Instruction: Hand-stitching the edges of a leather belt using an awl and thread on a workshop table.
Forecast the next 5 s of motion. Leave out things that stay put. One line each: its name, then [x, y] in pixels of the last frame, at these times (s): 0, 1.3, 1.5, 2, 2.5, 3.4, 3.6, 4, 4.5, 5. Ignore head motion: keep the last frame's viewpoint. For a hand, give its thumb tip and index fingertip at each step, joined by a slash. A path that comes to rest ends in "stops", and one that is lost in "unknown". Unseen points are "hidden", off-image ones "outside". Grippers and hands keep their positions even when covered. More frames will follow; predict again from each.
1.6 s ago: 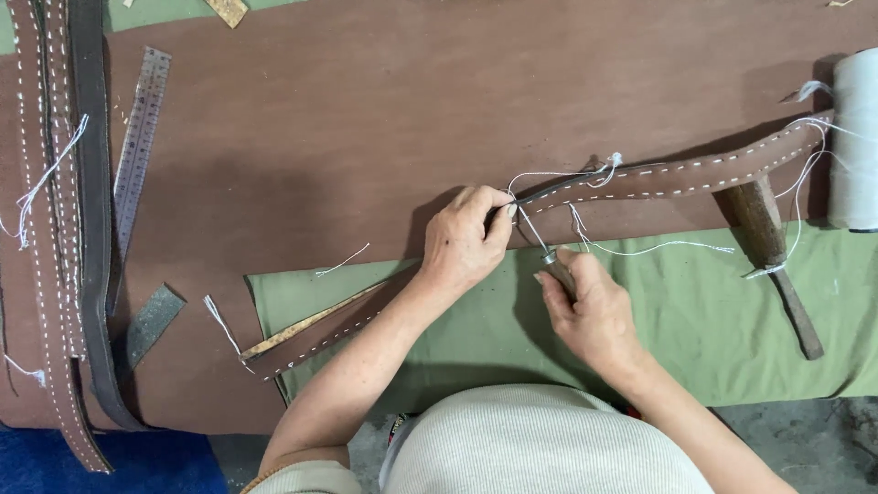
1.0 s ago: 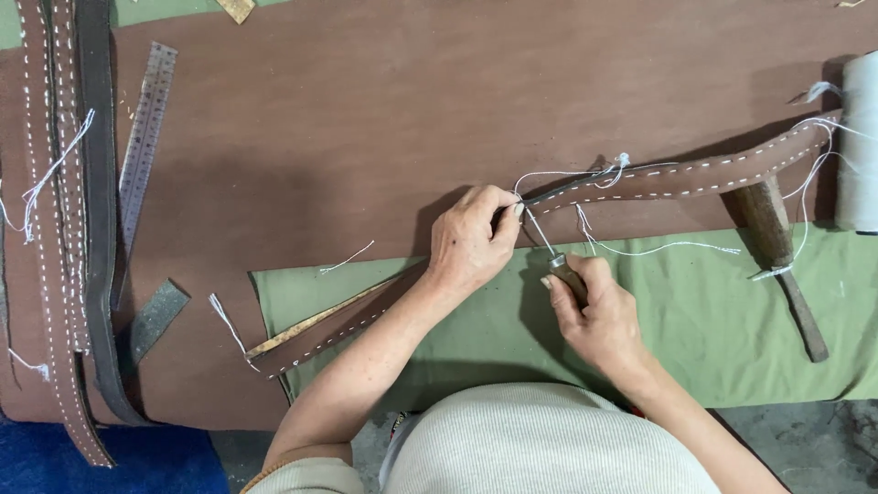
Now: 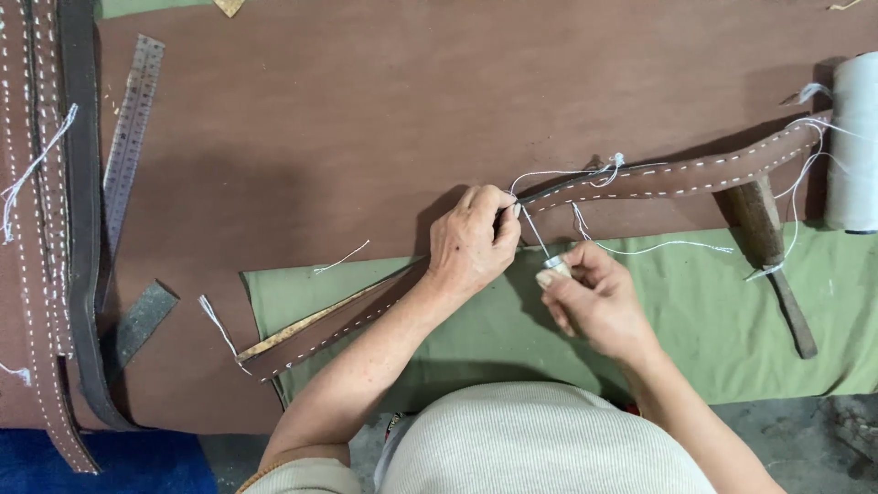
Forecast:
right hand: [547, 278]/[556, 274] [549, 284]/[560, 258] [570, 271]/[550, 268] [560, 269]/[537, 277] [562, 270]/[539, 279] [567, 268]/[551, 281] [564, 273]/[547, 283] [563, 280]/[545, 286] [557, 281]/[571, 260] [555, 289]/[578, 270]

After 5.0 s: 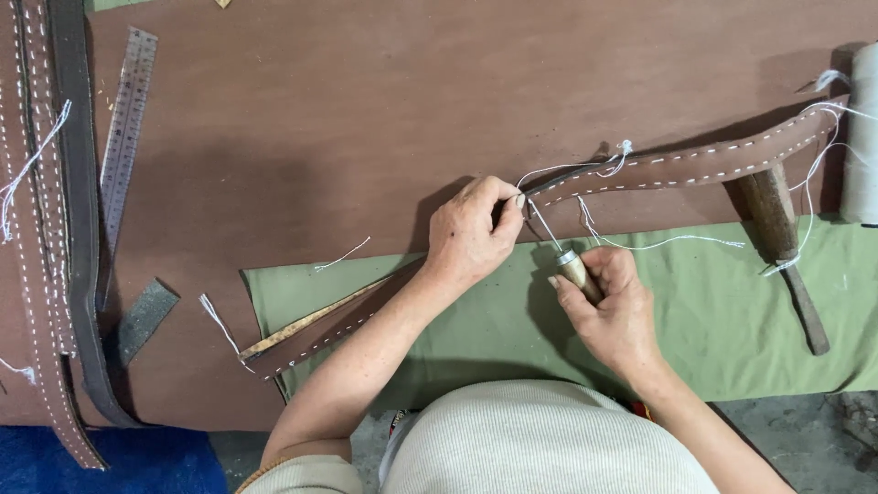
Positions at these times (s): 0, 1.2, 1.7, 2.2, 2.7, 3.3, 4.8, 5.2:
wooden-handled awl: [571, 262] [561, 282] [566, 272] [571, 264] [571, 267] [574, 265] [573, 271] [570, 278]
right hand: [559, 285]/[583, 265] [550, 298]/[544, 292] [563, 286]/[562, 277] [564, 281]/[575, 267] [565, 282]/[568, 275] [565, 288]/[582, 273] [582, 274]/[559, 284] [585, 278]/[557, 298]

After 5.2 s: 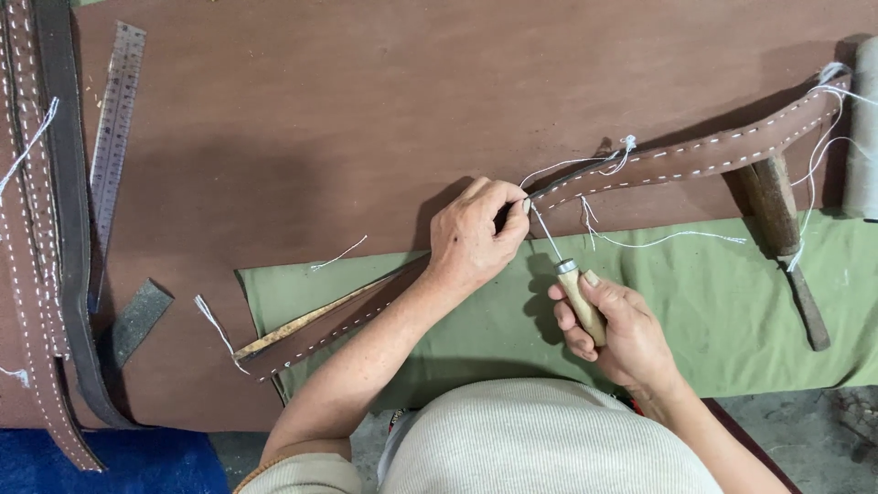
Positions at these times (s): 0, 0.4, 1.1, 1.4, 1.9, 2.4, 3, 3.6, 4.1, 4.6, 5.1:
wooden-handled awl: [571, 276] [572, 277] [570, 276] [569, 273] [572, 271] [571, 267] [570, 263] [573, 258] [617, 270] [643, 278] [643, 278]
brown leather belt with white stitching: [549, 199] [548, 200] [547, 199] [548, 199] [545, 200] [550, 199] [551, 204] [548, 206] [544, 208] [535, 213] [540, 207]
left hand: [520, 207]/[522, 202] [520, 208]/[522, 202] [519, 207]/[521, 203] [519, 206]/[519, 207] [519, 206]/[518, 204] [524, 206]/[530, 199] [522, 204]/[526, 205] [514, 206]/[520, 208] [516, 226]/[520, 191] [521, 224]/[523, 190] [517, 215]/[518, 190]
right hand: [586, 275]/[557, 296] [588, 272]/[557, 295] [592, 271]/[564, 296] [588, 269]/[559, 296] [576, 284]/[572, 288] [587, 272]/[569, 290] [581, 272]/[564, 289] [577, 281]/[587, 273] [630, 296]/[643, 265] [545, 207]/[541, 198] [560, 207]/[564, 183]

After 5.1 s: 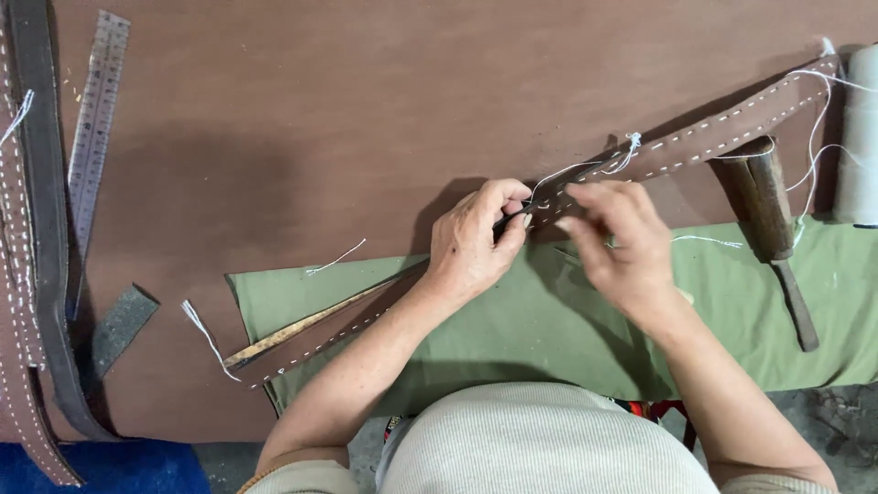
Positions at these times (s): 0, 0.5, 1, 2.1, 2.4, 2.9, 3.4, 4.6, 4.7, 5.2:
brown leather belt with white stitching: [545, 213] [536, 217] [532, 222] [529, 221] [534, 222] [540, 229] stops
white stitching thread: [565, 170] [557, 195] [549, 206] [550, 215] [545, 205] [559, 224] [556, 230] [561, 220] [561, 220] [551, 217]
left hand: [520, 220]/[522, 195] [517, 223]/[522, 197] [517, 226]/[519, 201] [517, 226]/[516, 202] [523, 234]/[525, 210] stops
right hand: [565, 213]/[570, 190] [609, 190]/[606, 179] [629, 178]/[624, 187] [554, 230]/[565, 217] [555, 218]/[554, 214] [581, 216]/[582, 223] [607, 229]/[613, 226] [605, 212]/[608, 206] [589, 214]/[588, 205] [565, 223]/[564, 219]

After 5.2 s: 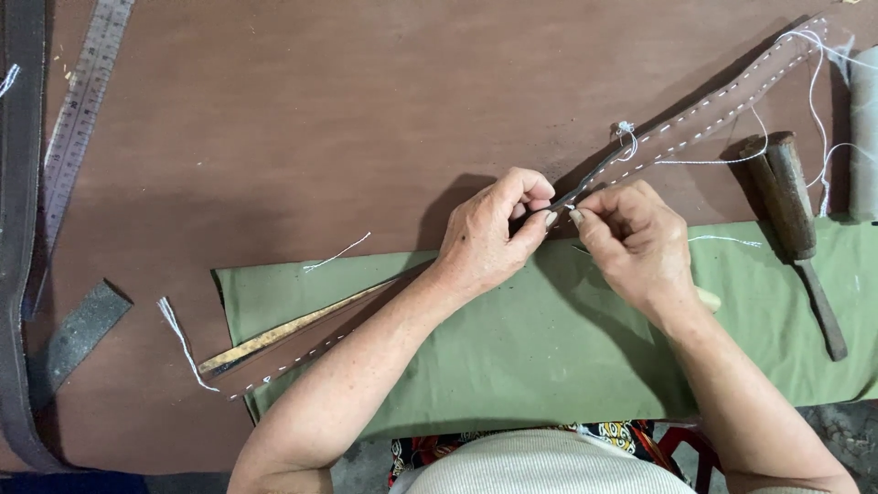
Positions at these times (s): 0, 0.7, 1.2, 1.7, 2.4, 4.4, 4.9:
white stitching thread: [571, 207] [575, 210] [572, 208] [575, 215] [595, 224] hidden [758, 295]
right hand: [584, 214]/[583, 209] [598, 218]/[589, 208] [593, 210]/[582, 206] [589, 219]/[579, 216] [655, 224]/[645, 222] unknown

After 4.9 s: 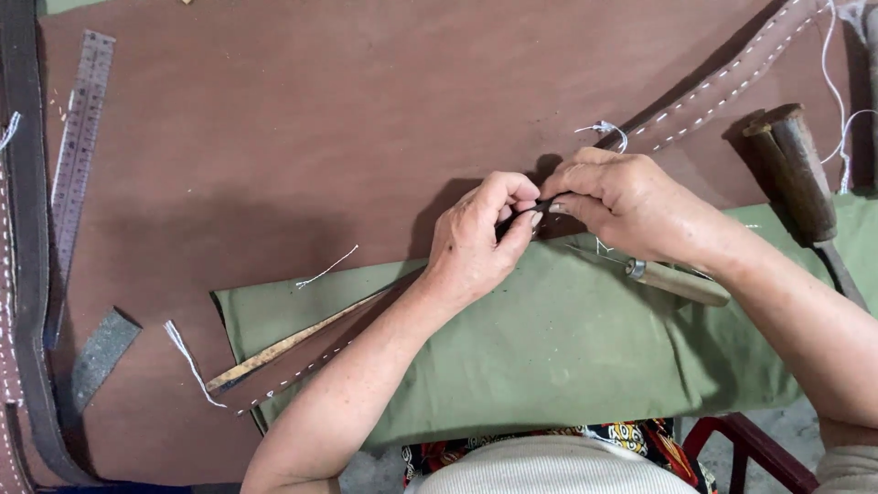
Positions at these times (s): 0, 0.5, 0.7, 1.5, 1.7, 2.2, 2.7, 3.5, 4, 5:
wooden-handled awl: [649, 274] [649, 274] [649, 274] [691, 246] [836, 125] [796, 44] [813, 57] outside [688, 229] [773, 245]
brown leather belt with white stitching: [545, 215] [541, 216] [540, 212] [543, 212] [542, 209] [535, 212] [536, 213] [587, 179] [593, 171] [605, 200]
left hand: [529, 219]/[528, 199] [518, 210]/[524, 214] [517, 210]/[523, 216] [519, 211]/[526, 216] [517, 209]/[521, 211] [526, 208]/[529, 208] [522, 203]/[527, 207] [565, 167]/[567, 166] [560, 175]/[550, 170] [576, 220]/[573, 204]
right hand: [561, 201]/[539, 194] [602, 199]/[581, 183] [632, 272]/[638, 255] [636, 268]/[660, 233] [773, 147]/[794, 122] [770, 77]/[765, 24] [782, 94]/[768, 36] outside [695, 263]/[695, 228] [829, 247]/[793, 232]

